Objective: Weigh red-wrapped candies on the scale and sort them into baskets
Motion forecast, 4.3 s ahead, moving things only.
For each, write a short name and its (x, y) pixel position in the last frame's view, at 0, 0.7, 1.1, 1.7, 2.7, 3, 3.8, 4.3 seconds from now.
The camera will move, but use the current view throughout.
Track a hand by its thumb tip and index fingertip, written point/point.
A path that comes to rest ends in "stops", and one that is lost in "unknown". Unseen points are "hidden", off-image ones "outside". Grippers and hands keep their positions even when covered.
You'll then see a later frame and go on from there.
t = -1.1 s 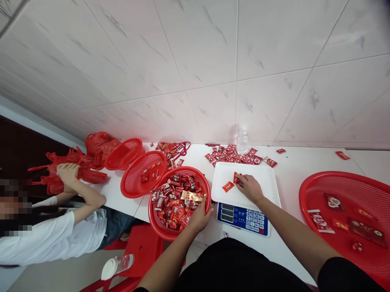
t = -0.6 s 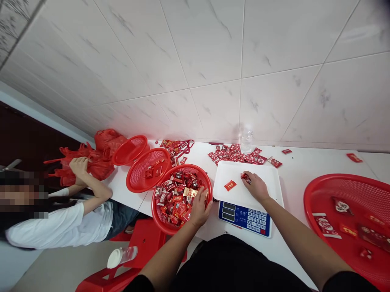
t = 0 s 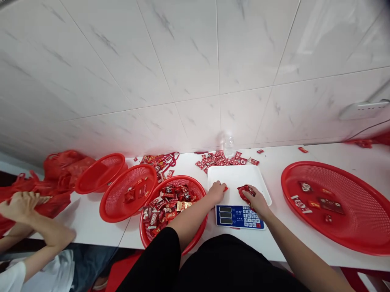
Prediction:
handful of red-wrapped candies: (246, 193) (234, 217) (225, 216) (219, 210) (212, 207) (214, 207) (220, 214) (223, 216)
small flat red candy packet: (225, 189) (231, 198) hidden hidden hidden hidden hidden hidden
left hand: (223, 193)/(226, 188) (230, 199)/(232, 202) (221, 201)/(220, 199) (213, 196)/(217, 196) (205, 188)/(218, 192) (206, 188)/(219, 192) (218, 195)/(224, 200) (217, 195)/(223, 196)
right hand: (243, 191)/(244, 186) (234, 201)/(230, 200) (229, 204)/(225, 200) (226, 192)/(225, 185) (221, 193)/(219, 185) (230, 190)/(226, 186) (226, 198)/(218, 197) (229, 201)/(220, 202)

